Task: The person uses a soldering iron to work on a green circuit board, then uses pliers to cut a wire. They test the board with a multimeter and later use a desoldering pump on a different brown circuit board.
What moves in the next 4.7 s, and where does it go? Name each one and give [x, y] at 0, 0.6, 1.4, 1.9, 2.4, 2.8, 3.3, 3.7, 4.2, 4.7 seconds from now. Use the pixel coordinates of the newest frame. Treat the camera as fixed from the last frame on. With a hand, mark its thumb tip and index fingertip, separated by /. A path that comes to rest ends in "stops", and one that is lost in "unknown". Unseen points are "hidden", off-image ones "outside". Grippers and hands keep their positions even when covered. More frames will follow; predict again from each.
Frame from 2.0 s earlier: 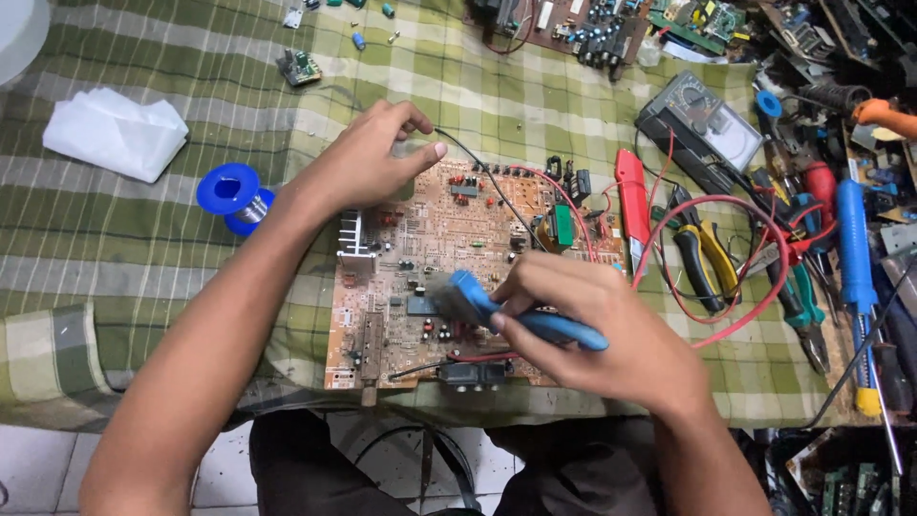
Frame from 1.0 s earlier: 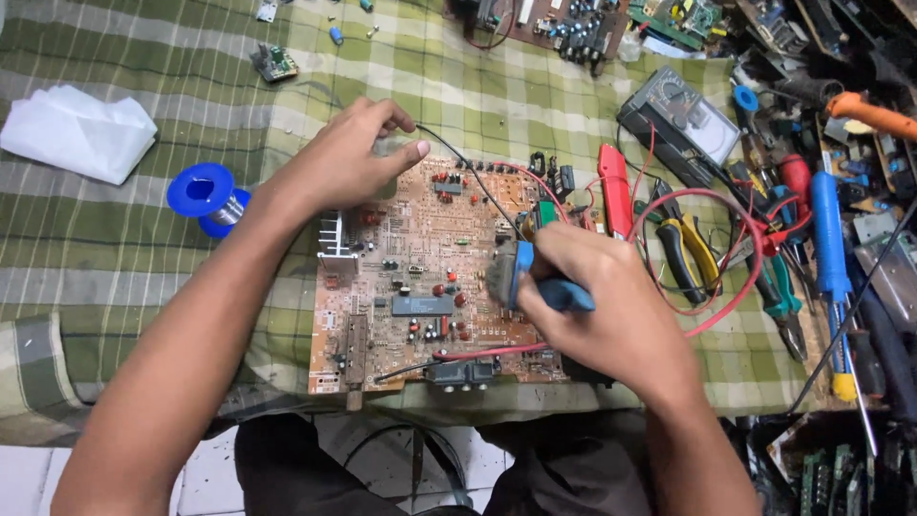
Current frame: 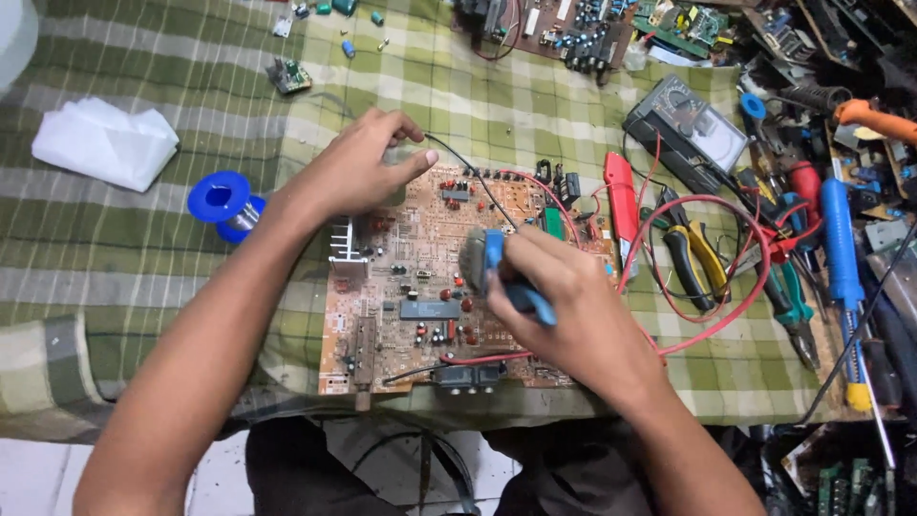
blue-handled cleaning brush: [507, 277] [465, 276] [433, 258] [404, 254] [410, 303] [421, 310] [428, 339] [425, 374] [456, 353] [437, 360]
left hand: [437, 158]/[422, 143] [429, 165]/[416, 146] [429, 159]/[414, 145] [425, 133]/[415, 141] [433, 131]/[418, 143] [432, 134]/[421, 145] stops
right hand: [496, 276]/[517, 286] [450, 281]/[464, 283] [430, 260]/[418, 251] [406, 273]/[405, 260] [409, 330]/[407, 318] [409, 336]/[419, 333] [413, 364]/[423, 358] [405, 380]/[425, 378] [437, 358]/[468, 359] [418, 364]/[443, 364]

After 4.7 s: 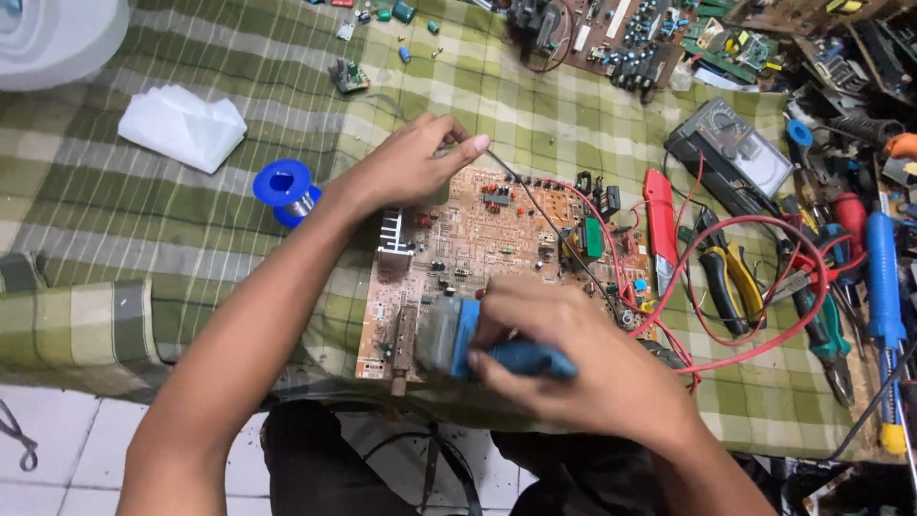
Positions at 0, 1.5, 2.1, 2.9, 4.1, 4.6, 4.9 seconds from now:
blue-handled cleaning brush: [489, 347] [479, 281] [531, 293] [549, 318] [531, 302] [501, 308] [488, 332]
right hand: [471, 350]/[494, 351] [454, 285]/[479, 285] [504, 291]/[550, 305] [532, 304]/[574, 325] [512, 308]/[541, 314] [486, 307]/[520, 316] [472, 347]/[484, 343]

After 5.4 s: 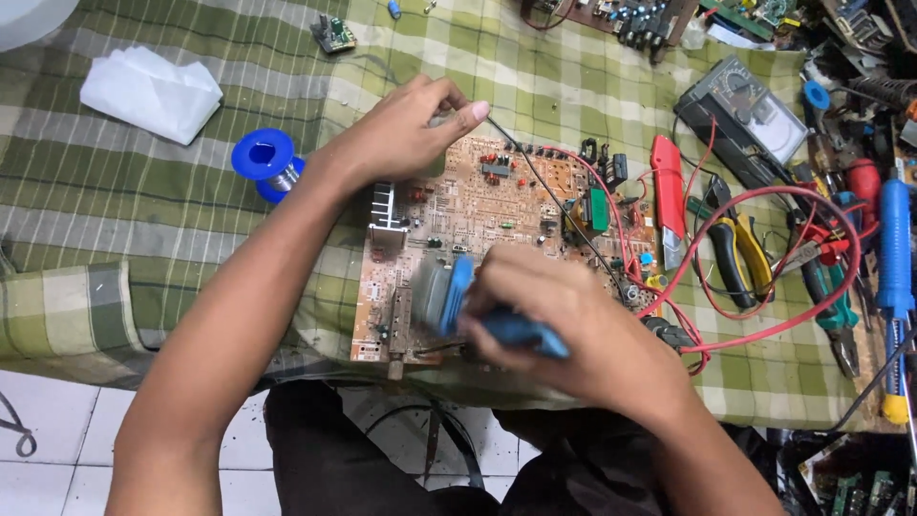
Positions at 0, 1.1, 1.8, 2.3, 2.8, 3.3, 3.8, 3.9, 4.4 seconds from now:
blue-handled cleaning brush: [481, 312] [487, 354] [487, 296] [493, 283] [415, 303] [366, 292] [362, 297] [394, 252] [378, 271]
right hand: [462, 336]/[477, 333] [466, 358]/[484, 355] [473, 318]/[494, 317] [473, 299]/[493, 297] [402, 335]/[416, 268] [349, 316]/[365, 285] [348, 293]/[367, 277] [385, 255]/[399, 238] [369, 273]/[404, 258]

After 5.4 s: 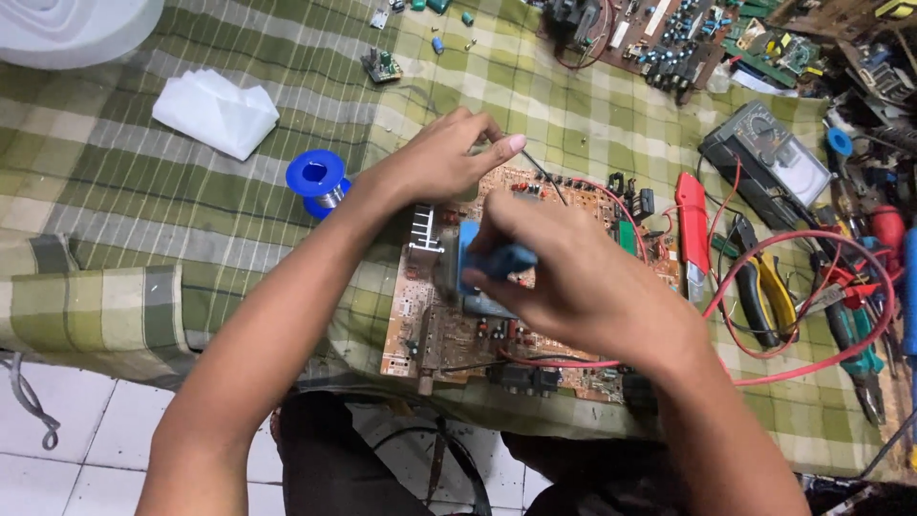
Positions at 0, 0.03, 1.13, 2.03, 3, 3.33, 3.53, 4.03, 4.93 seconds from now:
blue-handled cleaning brush: [483, 262] [485, 266] [510, 347] [552, 309] [610, 323] [609, 308] [604, 318] [569, 299] [566, 283]
right hand: [478, 283]/[502, 266] [477, 289]/[500, 269] [502, 363]/[519, 344] [550, 314]/[595, 316] [604, 324]/[646, 323] [597, 317]/[632, 316] [593, 316]/[635, 321] [571, 305]/[594, 307] [553, 277]/[580, 282]

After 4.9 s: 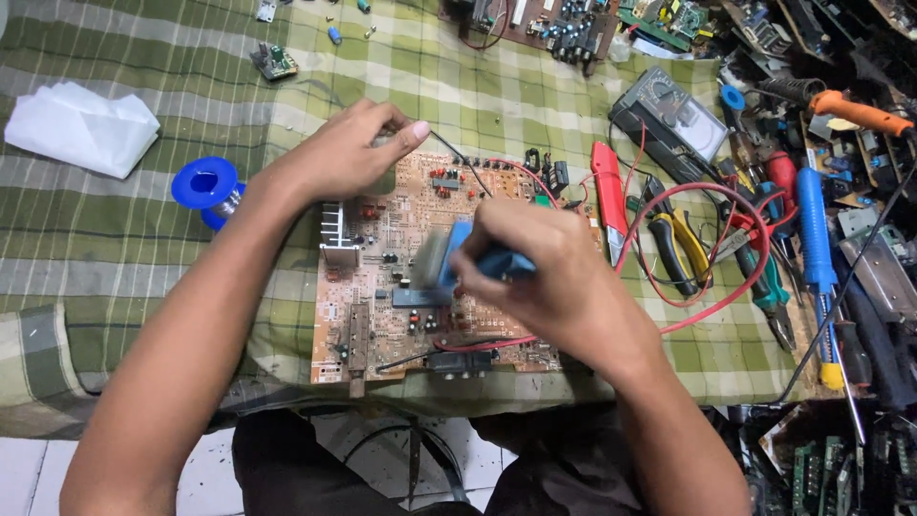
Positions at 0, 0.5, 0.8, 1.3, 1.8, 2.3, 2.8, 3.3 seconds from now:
blue-handled cleaning brush: [470, 262] [464, 269] [446, 251] [450, 276] [459, 272] [459, 269] [517, 257] [546, 281]
right hand: [459, 258]/[482, 260] [447, 268]/[476, 273] [432, 276]/[448, 266] [435, 289]/[461, 290] [450, 287]/[474, 288] [452, 290]/[471, 290] [516, 273]/[528, 280] [536, 295]/[555, 297]

